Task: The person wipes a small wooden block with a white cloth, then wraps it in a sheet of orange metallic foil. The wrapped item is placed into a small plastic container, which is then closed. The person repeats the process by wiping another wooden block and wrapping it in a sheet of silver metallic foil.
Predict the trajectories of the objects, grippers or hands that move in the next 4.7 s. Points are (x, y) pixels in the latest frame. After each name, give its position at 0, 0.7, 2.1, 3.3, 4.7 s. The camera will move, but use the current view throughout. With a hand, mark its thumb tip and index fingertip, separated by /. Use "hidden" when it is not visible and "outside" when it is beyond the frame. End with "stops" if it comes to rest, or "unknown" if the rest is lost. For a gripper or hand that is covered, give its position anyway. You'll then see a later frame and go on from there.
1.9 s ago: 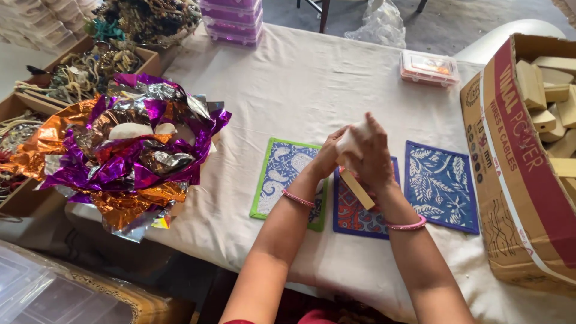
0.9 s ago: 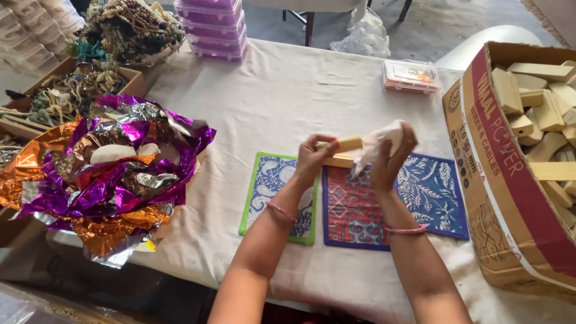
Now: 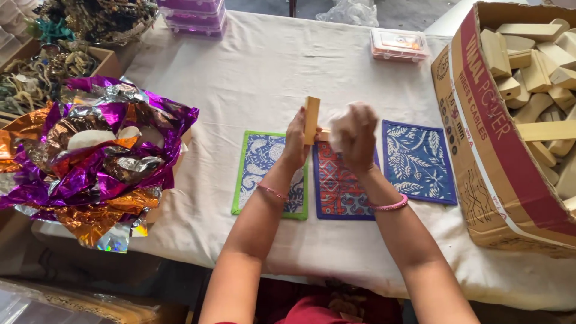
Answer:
white cloth: (343, 126) (318, 137) (373, 127) (366, 123) (370, 130)
small wooden block: (311, 121) hidden (336, 140) (332, 142) (336, 162)
small wooden block: (324, 136) (324, 136) (324, 136) hidden (331, 171)
left hand: (301, 111)/(314, 113) (322, 127)/(330, 112) (345, 155)/(341, 144) (346, 157)/(345, 147) (337, 181)/(336, 152)
right hand: (343, 126)/(353, 105) (308, 146)/(318, 119) (394, 113)/(389, 107) (378, 118)/(399, 101) (391, 112)/(395, 107)

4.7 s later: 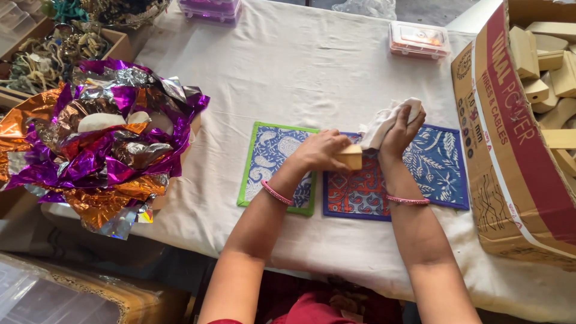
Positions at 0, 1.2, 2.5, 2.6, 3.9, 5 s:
white cloth: (385, 124) (337, 123) (372, 107) (351, 113) (362, 133) (370, 122)
small wooden block: (349, 156) (323, 120) (296, 131) (296, 131) (324, 115) (353, 125)
small wooden block: (349, 163) (321, 134) (341, 146) (332, 150) (340, 133) (358, 130)
left hand: (349, 175)/(349, 145) (316, 101)/(323, 98) (348, 124)/(359, 129) (337, 117)/(351, 123) (342, 125)/(334, 119) (357, 136)/(356, 109)
right hand: (409, 107)/(414, 101) (336, 136)/(344, 111) (358, 124)/(370, 98) (334, 140)/(341, 112) (368, 114)/(372, 97) (378, 112)/(382, 107)

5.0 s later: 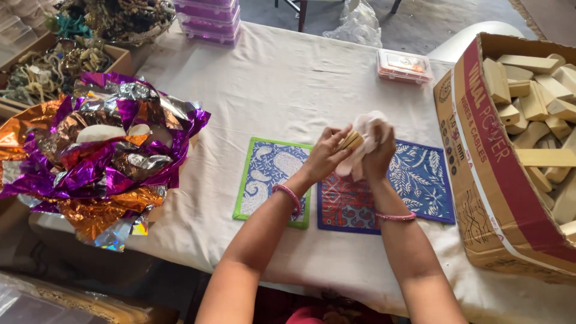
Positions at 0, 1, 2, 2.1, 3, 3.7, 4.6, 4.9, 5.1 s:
white cloth: (364, 137) (387, 137) (347, 145) (364, 148) (336, 147) (357, 145) (334, 146) (363, 144) (350, 151)
small wooden block: (347, 140) (339, 140) (343, 149) (344, 150) hidden (335, 153) (324, 164) (336, 148) (333, 153)
small wooden block: (353, 144) (338, 145) (347, 153) (348, 154) hidden (340, 157) (340, 153) (340, 151) (336, 157)
left hand: (351, 149)/(351, 124) (336, 149)/(334, 126) (338, 137)/(351, 141) (341, 140)/(352, 148) (338, 167)/(330, 144) (339, 142)/(350, 131) (335, 140)/(343, 139) (339, 141)/(346, 127) (341, 142)/(347, 129)
right hand: (371, 128)/(374, 123) (345, 146)/(338, 132) (354, 133)/(355, 123) (375, 126)/(370, 128) (338, 139)/(336, 130) (362, 129)/(366, 119) (337, 135)/(339, 128) (376, 124)/(366, 120) (358, 127)/(349, 129)

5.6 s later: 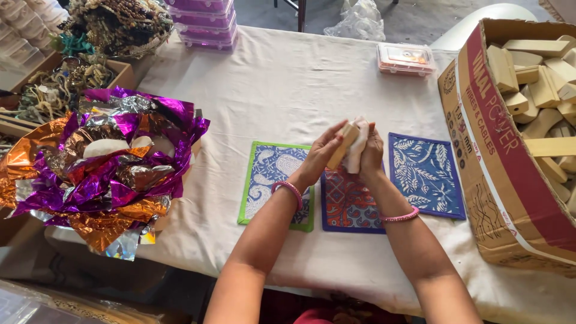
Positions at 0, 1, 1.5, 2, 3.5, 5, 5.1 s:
white cloth: (358, 146) (328, 152) (322, 163) (359, 146) (369, 146) (341, 138) (341, 137)
small wooden block: (340, 145) (323, 132) (315, 126) hidden (335, 142) hidden hidden
left hand: (341, 136)/(347, 121) (330, 130)/(342, 117) (308, 124)/(307, 120) (353, 146)/(355, 136) (331, 130)/(340, 119) (343, 155)/(333, 122) (338, 139)/(330, 123)
right hand: (375, 125)/(358, 123) (327, 145)/(324, 128) (325, 148)/(327, 132) (377, 131)/(384, 117) (363, 129)/(380, 118) (347, 133)/(351, 119) (345, 133)/(350, 118)

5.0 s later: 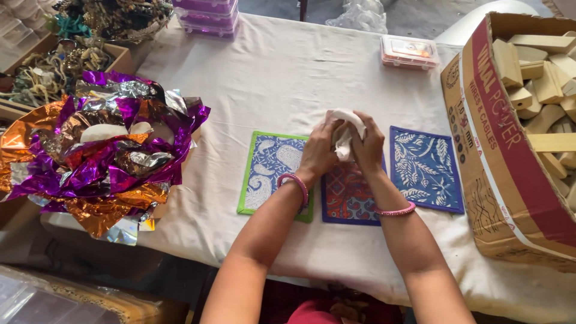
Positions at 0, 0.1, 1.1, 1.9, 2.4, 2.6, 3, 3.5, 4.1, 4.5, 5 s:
white cloth: (346, 131) (346, 130) (330, 150) (366, 143) (376, 141) (378, 133) (365, 135) (380, 134) stops
small wooden block: hidden hidden hidden hidden (345, 145) (337, 148) (333, 149) stops
copper and silver foil sheet: (146, 162) (146, 162) (146, 162) (146, 162) (146, 162) (146, 162) (146, 162) (154, 163) (163, 165) (162, 157) (179, 151)
left hand: (347, 148)/(338, 114) (341, 133)/(333, 116) (333, 125)/(343, 115) (348, 130)/(355, 122) (340, 154)/(340, 115) (338, 157)/(337, 114) (333, 154)/(337, 134) (143, 168)/(127, 166) (132, 152)/(91, 144) (159, 168)/(129, 148) (162, 158)/(149, 153)
right hand: (351, 126)/(356, 112) (349, 127)/(355, 111) (337, 135)/(343, 111) (359, 127)/(367, 114) (384, 123)/(400, 114) (363, 117)/(370, 118) (360, 121)/(359, 122) (269, 150)/(270, 150) (161, 182)/(151, 158) (161, 165)/(166, 155) (198, 146)/(199, 142)

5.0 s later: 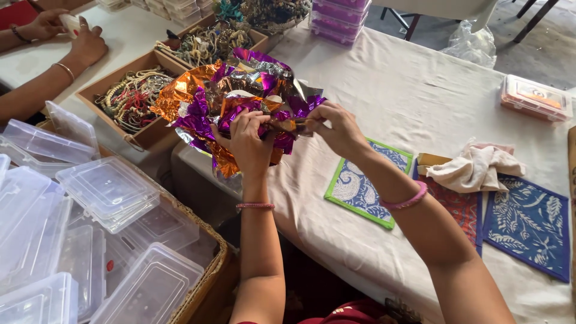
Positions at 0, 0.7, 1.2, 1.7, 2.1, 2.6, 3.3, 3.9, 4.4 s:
white cloth: (475, 167) (475, 167) (475, 167) (475, 167) (492, 157) (503, 152) (493, 153) (502, 156) (501, 158)
small wooden block: (434, 160) (434, 160) (434, 160) (434, 160) (434, 160) (468, 148) (449, 149) (446, 159) (442, 157)
small wooden block: (427, 170) (427, 170) (427, 170) (427, 170) (427, 170) (473, 154) (512, 176) (463, 189) (463, 189)
copper and silver foil sheet: (290, 125) (403, 115) (435, 131) (397, 108) (404, 118) (427, 117) (437, 149) (436, 170) (430, 172)
left hand: (275, 127)/(268, 119) (409, 154)/(400, 143) (417, 138)/(422, 95) (385, 112)/(392, 110) (380, 126)/(366, 89) (410, 135)/(401, 109) (422, 177)/(437, 169) (416, 161)/(413, 176) (412, 190)/(428, 133)
right hand: (307, 125)/(308, 122) (442, 149)/(440, 150) (457, 160)/(455, 159) (417, 176)/(445, 140) (449, 171)/(459, 141) (459, 162)/(476, 154) (445, 166)/(453, 149) (492, 155)/(484, 160) (438, 166)/(443, 154)

